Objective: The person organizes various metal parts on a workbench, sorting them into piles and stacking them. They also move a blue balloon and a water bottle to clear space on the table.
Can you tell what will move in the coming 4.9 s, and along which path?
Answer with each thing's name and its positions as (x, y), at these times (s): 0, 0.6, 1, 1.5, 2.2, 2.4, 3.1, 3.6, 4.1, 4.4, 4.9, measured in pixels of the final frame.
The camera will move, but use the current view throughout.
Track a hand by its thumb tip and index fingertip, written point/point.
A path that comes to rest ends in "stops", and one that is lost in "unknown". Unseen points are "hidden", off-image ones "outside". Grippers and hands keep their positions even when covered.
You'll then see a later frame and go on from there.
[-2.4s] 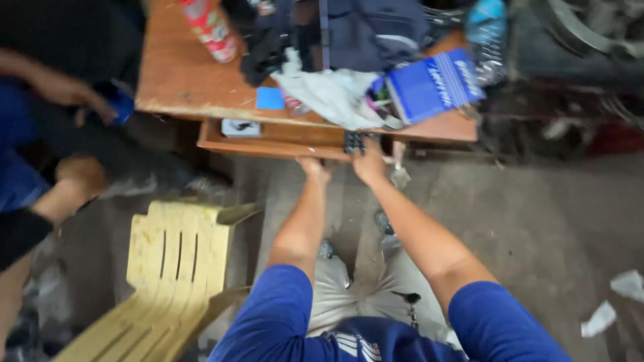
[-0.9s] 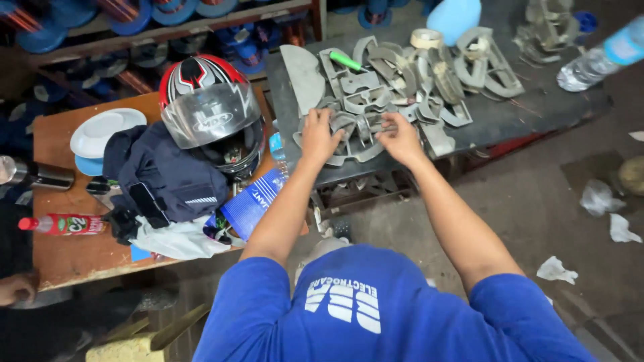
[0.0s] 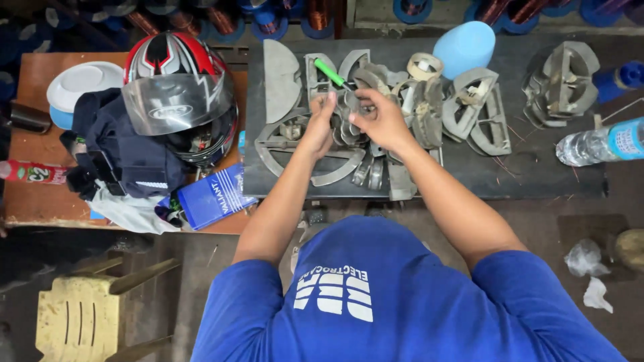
stack of small metal forms: (347, 118) (341, 110) (338, 111) (331, 116) (324, 124) (325, 119) (329, 114) (363, 100) (445, 79) (462, 106) (475, 108)
stack of large curved metal forms: (476, 109) (479, 105) (474, 103) (494, 110) (486, 108) (488, 106) (508, 87) (518, 84) (526, 84) stops
left hand: (334, 92)/(329, 96) (344, 107)/(333, 88) (339, 111)/(330, 94) (333, 113)/(321, 98) (324, 120)/(313, 102) (326, 115)/(313, 99) (331, 111)/(319, 94) (371, 99)/(357, 79) (460, 85)/(440, 60) (469, 92)/(449, 80) (458, 111)/(457, 86)
right hand: (355, 113)/(361, 91) (450, 105)/(485, 94) (471, 105)/(472, 93) (502, 112)/(496, 101) (460, 142)/(505, 108) (465, 141)/(511, 101) (502, 86)/(523, 84) (529, 80)/(538, 69) (455, 62)/(460, 54) (480, 91)/(483, 88) (475, 97)/(488, 90)

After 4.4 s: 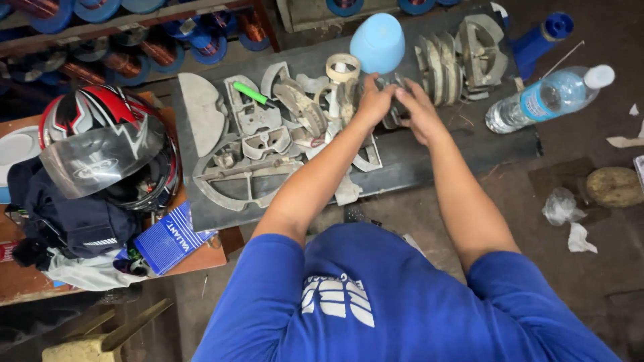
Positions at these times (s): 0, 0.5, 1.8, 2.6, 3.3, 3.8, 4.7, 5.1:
light blue balloon-shaped cup: (377, 42) (377, 42) (377, 42) (393, 40) (273, 12) outside outside outside
stack of small metal forms: (391, 100) (409, 96) (418, 88) stops
left hand: (396, 84)/(377, 75) (391, 104)/(386, 80) (415, 79)/(420, 55) (398, 59)/(378, 9) (289, 23)/(240, 3) outside outside outside
right hand: (398, 85)/(406, 78) (405, 87)/(417, 76) (443, 89)/(456, 63) (437, 65)/(448, 38) (381, 78)/(380, 46) (315, 96)/(315, 73) (307, 93)/(309, 75) (325, 67)/(328, 48)

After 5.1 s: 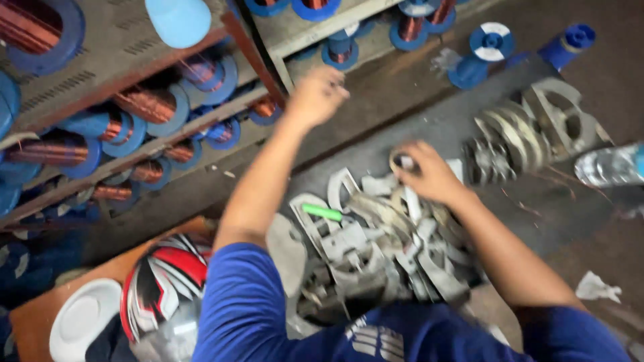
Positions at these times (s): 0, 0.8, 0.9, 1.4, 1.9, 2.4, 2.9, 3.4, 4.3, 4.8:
stack of small metal forms: (488, 161) (488, 161) (488, 161) (488, 161) (488, 161) (488, 161) (488, 161) (488, 161) (488, 161) (487, 186)
stack of large curved metal forms: (514, 136) (514, 136) (514, 136) (514, 136) (517, 133) (516, 155) (533, 147) (518, 135) (525, 146) (532, 151)
large grooved metal arc: hidden (487, 220) (490, 225) (484, 221) (489, 189) (503, 170) (508, 157) (512, 159) (513, 158) (507, 146)
left hand: (345, 93)/(342, 79) (480, 211)/(467, 192) (484, 216)/(470, 194) (470, 202)/(436, 188) (473, 173)/(434, 157) (488, 153)/(463, 135) (495, 133)/(474, 119) (482, 145)/(476, 136) (485, 151)/(485, 144) (492, 202)/(473, 151)
right hand: (398, 173)/(396, 154) (486, 200)/(484, 176) (488, 211)/(485, 186) (465, 237)/(459, 200) (517, 163)/(536, 132) (514, 195)/(522, 159) (532, 175)/(552, 145) (524, 176)/(545, 151) (530, 179)/(543, 149) (503, 203)/(501, 179)

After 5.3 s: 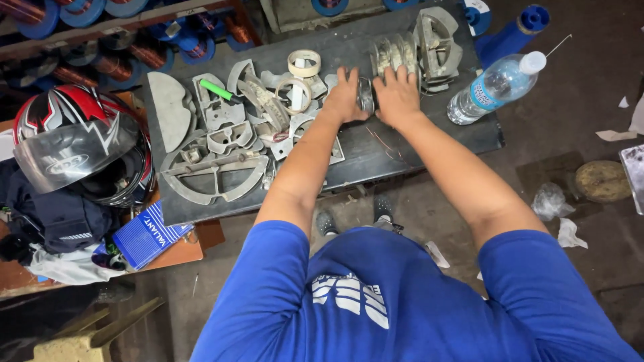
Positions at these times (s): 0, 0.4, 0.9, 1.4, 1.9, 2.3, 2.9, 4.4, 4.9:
stack of small metal forms: (365, 98) (367, 95) (360, 89) (359, 86) (358, 85) (356, 91) (344, 96) (335, 87) (381, 92)
stack of large curved metal forms: (395, 62) (399, 62) (400, 57) (398, 53) (396, 52) (395, 54) (386, 53) stops
left hand: (366, 119)/(357, 70) (364, 124)/(361, 72) (355, 119)/(353, 64) (360, 121)/(354, 69) (362, 123)/(349, 64) (354, 125)/(347, 69) (335, 140)/(329, 97) (328, 97)/(320, 99) (329, 101)/(328, 94)
right hand: (378, 114)/(379, 81) (372, 118)/(370, 76) (364, 122)/(365, 77) (368, 110)/(368, 76) (372, 113)/(366, 74) (372, 114)/(366, 85) (359, 115)/(353, 89) (331, 94)/(335, 54) (357, 76)/(355, 64)

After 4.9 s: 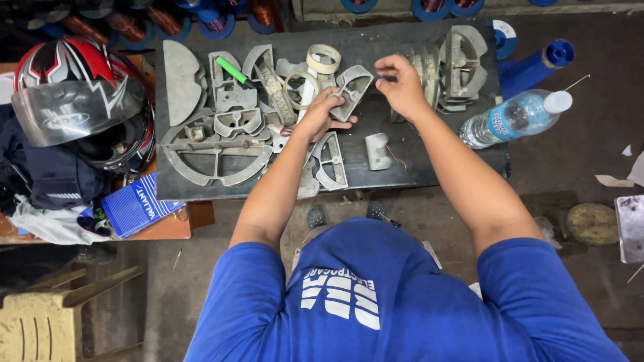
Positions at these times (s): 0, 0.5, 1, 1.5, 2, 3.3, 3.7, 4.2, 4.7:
half-moon metal bracket: (349, 92) (354, 81) (357, 68) (380, 41) (369, 40) stops
small notched metal block: (378, 151) (378, 151) (378, 151) (378, 151) (378, 151) (378, 151) (373, 158) (337, 82) (340, 77)
notched metal plate with hole: (344, 91) (344, 91) (344, 91) (347, 86) (347, 96) (357, 67) (372, 64) (377, 52) (366, 63)
left hand: (344, 99)/(344, 92) (339, 78)/(340, 78) (336, 62)/(340, 63) (359, 112)/(338, 85) (338, 101)/(335, 89) (345, 99)/(334, 84) (372, 173)/(381, 132) (316, 73)/(349, 64) (324, 69)/(350, 65)
right hand: (377, 79)/(377, 66) (374, 74)/(378, 71) (378, 64)/(376, 49) (396, 39)/(402, 25) (392, 29)/(391, 26) (363, 90)/(360, 64) (375, 87)/(377, 58) (386, 72)/(379, 49) (374, 84)/(367, 60)

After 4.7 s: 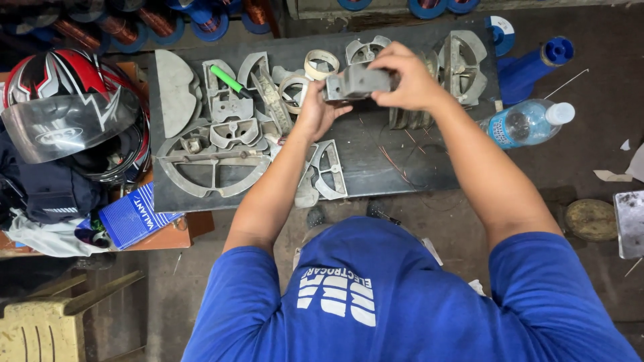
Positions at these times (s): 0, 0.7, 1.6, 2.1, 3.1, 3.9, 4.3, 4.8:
stack of large curved metal forms: (424, 90) (424, 90) (419, 71) (420, 78) (403, 87) (405, 85) (419, 82) (417, 74)
small notched metal block: (340, 87) (359, 97) (358, 88) stops
left hand: (323, 79)/(349, 73) (337, 95)/(342, 79) (349, 105)/(353, 71) (368, 100)/(374, 75) (354, 104)/(356, 80) (396, 105)/(386, 96) (402, 93)/(397, 86) (397, 80)/(393, 69)
right hand: (375, 94)/(367, 69) (366, 112)/(363, 88) (381, 111)/(419, 76) (388, 105)/(413, 80) (393, 90)/(414, 76) (410, 86)/(419, 77) (421, 76)/(428, 74) (408, 81)/(423, 68)

